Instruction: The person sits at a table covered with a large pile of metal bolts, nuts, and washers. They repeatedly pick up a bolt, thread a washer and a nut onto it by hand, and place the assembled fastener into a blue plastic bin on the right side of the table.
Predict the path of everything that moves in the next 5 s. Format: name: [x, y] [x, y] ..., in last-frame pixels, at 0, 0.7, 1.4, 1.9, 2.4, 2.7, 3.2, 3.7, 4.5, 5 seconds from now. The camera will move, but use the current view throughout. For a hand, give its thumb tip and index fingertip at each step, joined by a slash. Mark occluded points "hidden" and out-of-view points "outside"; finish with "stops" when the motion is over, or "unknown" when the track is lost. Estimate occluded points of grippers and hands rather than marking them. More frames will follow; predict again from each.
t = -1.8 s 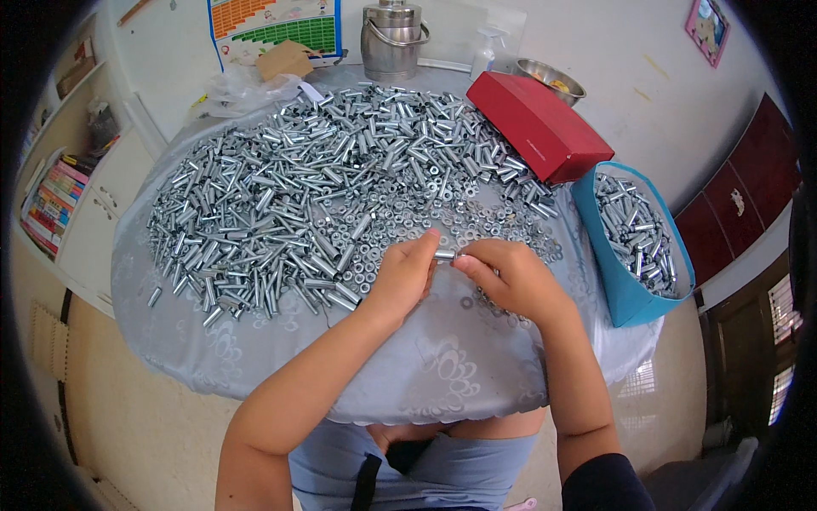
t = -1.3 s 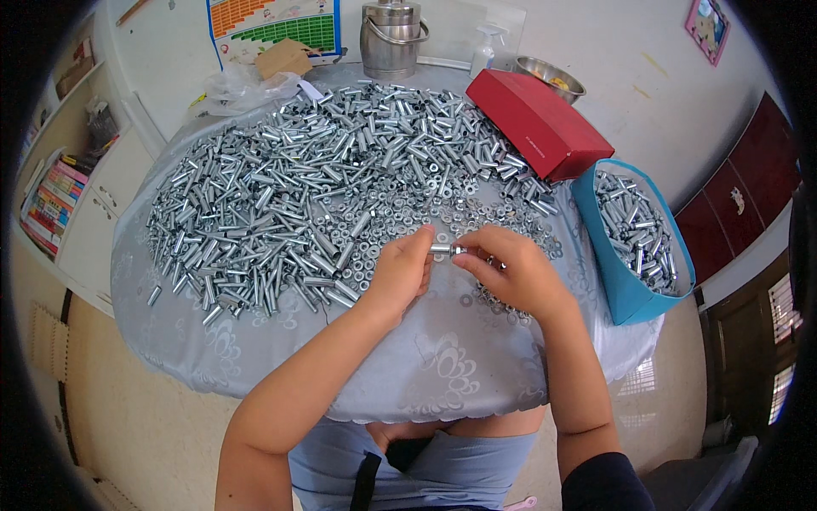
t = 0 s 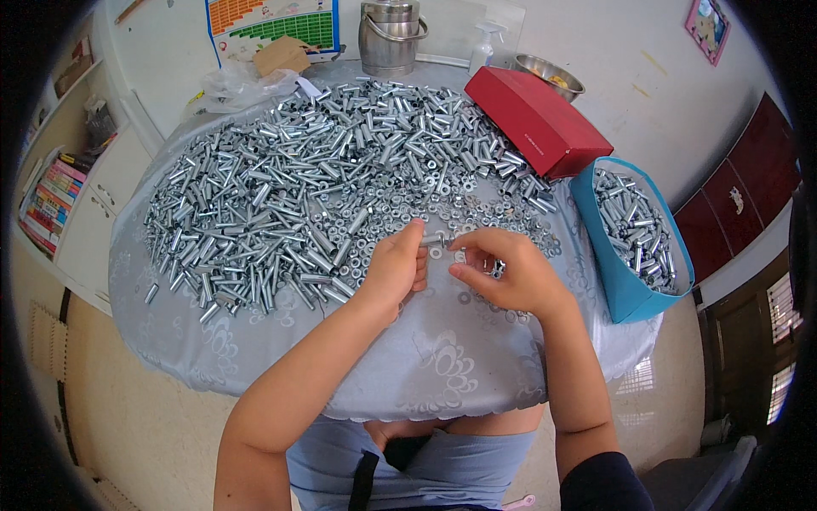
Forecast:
silver sleeve anchor bolt with nut: [434, 241] [445, 248] [536, 186] hidden hidden hidden hidden hidden hidden hidden
silver threaded bolt: hidden hidden hidden hidden hidden hidden hidden hidden [272, 240] [322, 258]
silver metal sleeve: hidden hidden hidden hidden hidden hidden [350, 294] [341, 296] [339, 289] [344, 259]
left hand: [418, 218]/[419, 251] [431, 222]/[429, 262] [405, 215]/[432, 265] [419, 215]/[439, 265] [392, 219]/[403, 246] [300, 226]/[295, 238] [280, 255]/[278, 244] [270, 242]/[269, 231] [258, 215]/[258, 204] [311, 248]/[322, 257]
right hand: [460, 274]/[457, 245] [461, 256]/[466, 244] [558, 186]/[553, 218] [614, 182]/[606, 193] [498, 214]/[498, 225] [473, 239]/[477, 243] [347, 301]/[344, 285] [355, 308]/[353, 289] [352, 300]/[355, 285] [357, 274]/[361, 253]

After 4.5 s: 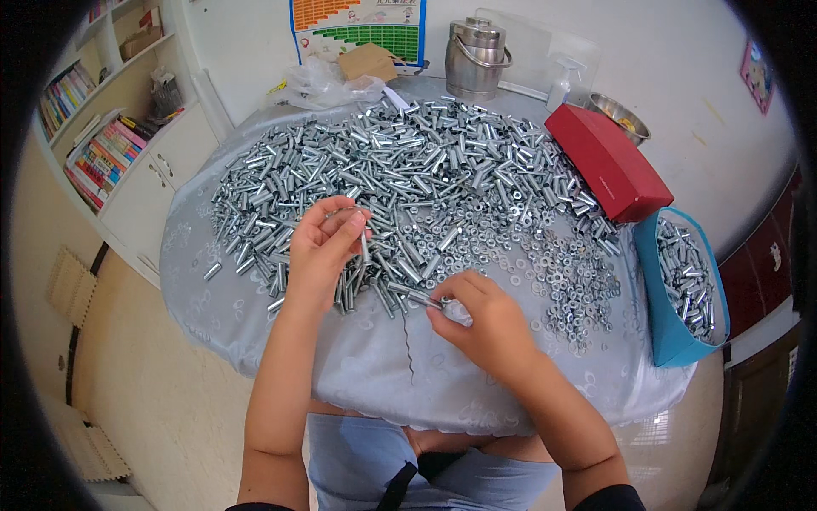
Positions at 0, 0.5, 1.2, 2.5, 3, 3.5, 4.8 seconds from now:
silver threaded bolt: [364, 243] [415, 269] hidden [467, 269] [486, 266] [494, 281] [511, 300]
silver metal sleeve: [425, 300] [441, 273] [429, 286] [461, 289] hidden hidden [499, 303]
left hand: [354, 216]/[353, 205] [406, 257]/[414, 268] [416, 264]/[416, 279] [446, 237]/[480, 253] [478, 253]/[483, 269] [487, 266]/[483, 302] [499, 296]/[491, 324]
right hand: [437, 313]/[442, 299] [451, 289]/[458, 270] [448, 293]/[450, 276] [467, 283]/[461, 266] [484, 273]/[479, 261] [538, 303]/[535, 285] [541, 342]/[545, 325]

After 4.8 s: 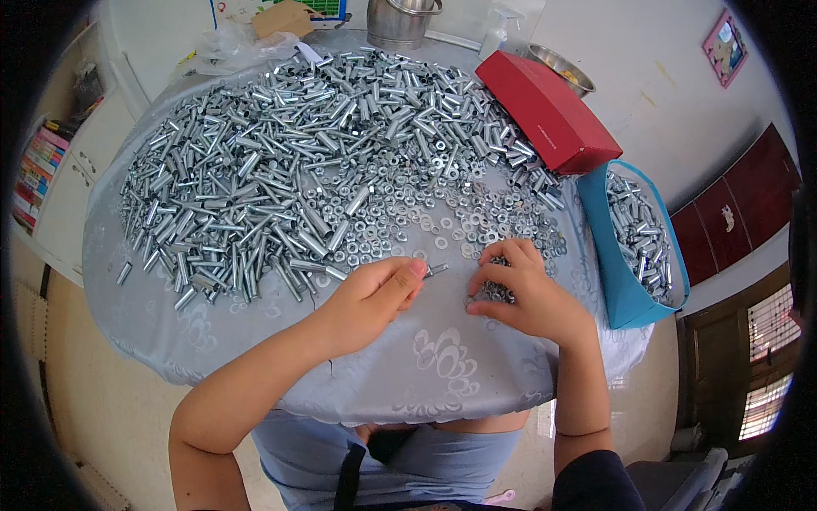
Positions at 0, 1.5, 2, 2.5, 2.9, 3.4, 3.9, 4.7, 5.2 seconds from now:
silver threaded bolt: [437, 270] [431, 278] [430, 281] [435, 287] [443, 299] [443, 298] [449, 296] [442, 291] [441, 292]
silver metal sleeve: [423, 273] hidden [406, 286] [413, 290] [426, 299] [428, 298] [429, 297] [421, 292] [422, 293]
flat metal washer: hidden [434, 276] [423, 282] [428, 288] [435, 299] [437, 298] [441, 296] [435, 290] [434, 291]
small spring washer: hidden hidden hidden hidden [456, 299] [452, 300] [445, 296] [437, 290] [437, 291]
left hand: [421, 266]/[416, 298] [422, 267]/[419, 305] [406, 269]/[386, 297] [413, 271]/[390, 302] [426, 285]/[407, 319] [429, 285]/[415, 314] [430, 283]/[410, 314] [422, 277]/[408, 310] [420, 279]/[407, 312]
right hand: [478, 312]/[482, 293] [459, 308]/[445, 276] [498, 295]/[487, 278] [494, 296]/[491, 284] [467, 305]/[465, 294] [460, 304]/[461, 289] [466, 304]/[467, 286] [508, 301]/[506, 284] [504, 304]/[497, 286]

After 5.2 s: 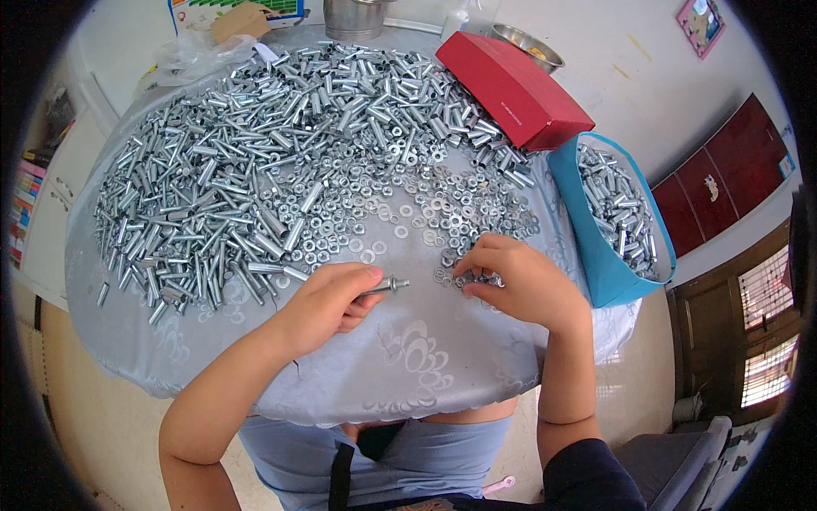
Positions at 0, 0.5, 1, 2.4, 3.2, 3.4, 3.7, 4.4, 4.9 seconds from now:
silver threaded bolt: [401, 284] [406, 290] [398, 289] [405, 305] [380, 271] [380, 274] [377, 273] [382, 275] [396, 295]
silver metal sleeve: [380, 286] [389, 292] hidden [399, 306] [370, 273] [373, 276] [373, 274] [374, 276] [390, 295]
flat metal washer: [393, 284] [398, 290] [399, 289] hidden [380, 271] [384, 274] [384, 274] [383, 275] [400, 295]
silver hex nut: hidden [425, 282] [409, 290] [415, 301] [388, 270] [389, 272] [389, 272] [389, 273] [405, 295]
left hand: [377, 272]/[367, 308] [385, 278]/[374, 309] [388, 277]/[387, 310] [391, 294]/[369, 309] [359, 256]/[346, 300] [362, 257]/[348, 300] [360, 256]/[348, 299] [360, 258]/[349, 301] [381, 276]/[360, 310]
right hand: [474, 290]/[465, 273] [432, 298]/[423, 267] [417, 304]/[409, 274] [408, 271]/[428, 317] [419, 314]/[393, 281] [421, 307]/[395, 273] [419, 308]/[394, 279] [420, 307]/[391, 271] [407, 315]/[401, 290]

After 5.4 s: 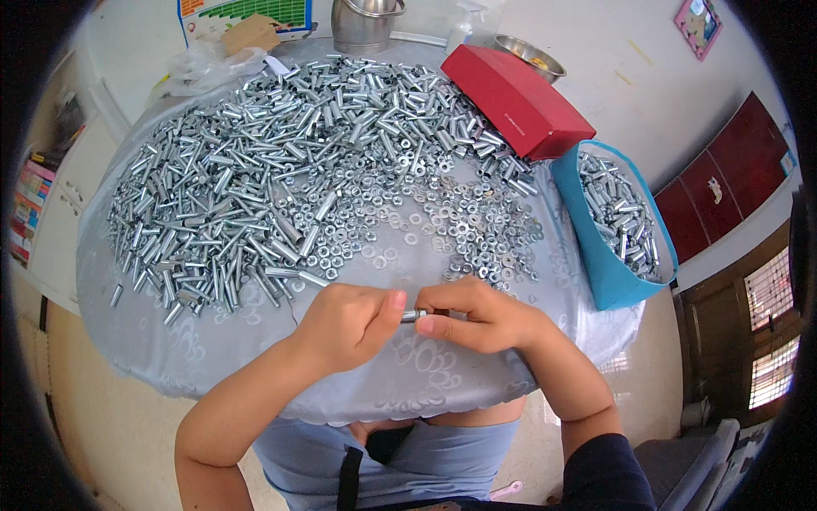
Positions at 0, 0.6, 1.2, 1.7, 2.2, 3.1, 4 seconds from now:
silver threaded bolt: [412, 316] [408, 315] [396, 306] [392, 303] [393, 303] [393, 305] [412, 302]
silver metal sleeve: [407, 317] [407, 315] [396, 306] [392, 303] [393, 303] [393, 305] [412, 302]
left hand: [404, 299]/[383, 320] [400, 300]/[384, 319] [376, 275]/[393, 303] [343, 267]/[413, 280] [345, 265]/[413, 279] [348, 264]/[414, 281] [405, 282]/[399, 315]
right hand: [420, 325]/[432, 325] [418, 300]/[444, 338] [422, 298]/[437, 334] [421, 300]/[434, 334] unknown

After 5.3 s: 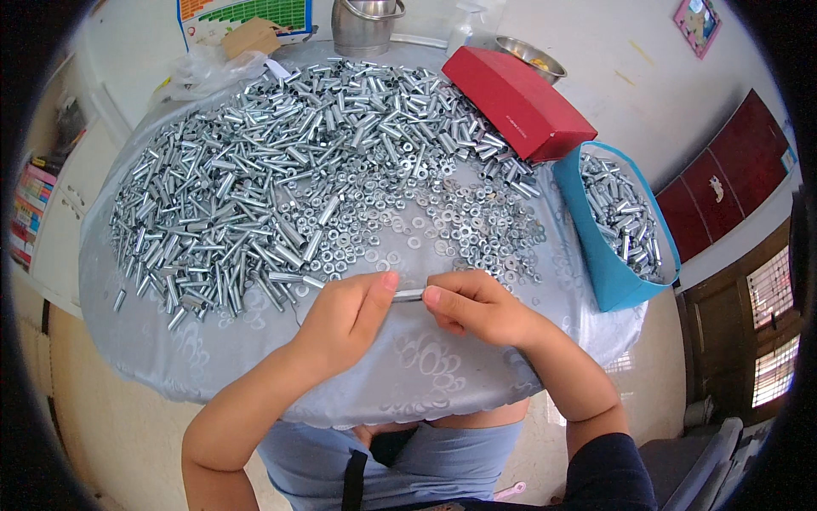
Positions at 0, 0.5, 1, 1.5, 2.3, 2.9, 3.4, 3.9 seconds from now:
silver threaded bolt: [408, 295] [541, 189] hidden hidden hidden hidden hidden hidden
silver metal sleeve: [408, 295] [541, 189] hidden hidden hidden hidden hidden hidden
silver metal sleeve: hidden hidden hidden [314, 288] [320, 284] [329, 297] [321, 290] [325, 269]
left hand: [393, 280]/[380, 309] [376, 268]/[381, 305] [304, 239]/[340, 275] [196, 190]/[203, 196] [251, 271]/[239, 252] [255, 249]/[261, 239] [260, 259]/[262, 239] [258, 252]/[255, 243]
right hand: [424, 298]/[437, 317] [558, 186]/[541, 211] [559, 178]/[552, 193] [394, 268]/[406, 260] [337, 296]/[343, 280] [351, 303]/[351, 287] [340, 300]/[337, 277] [339, 282]/[344, 264]

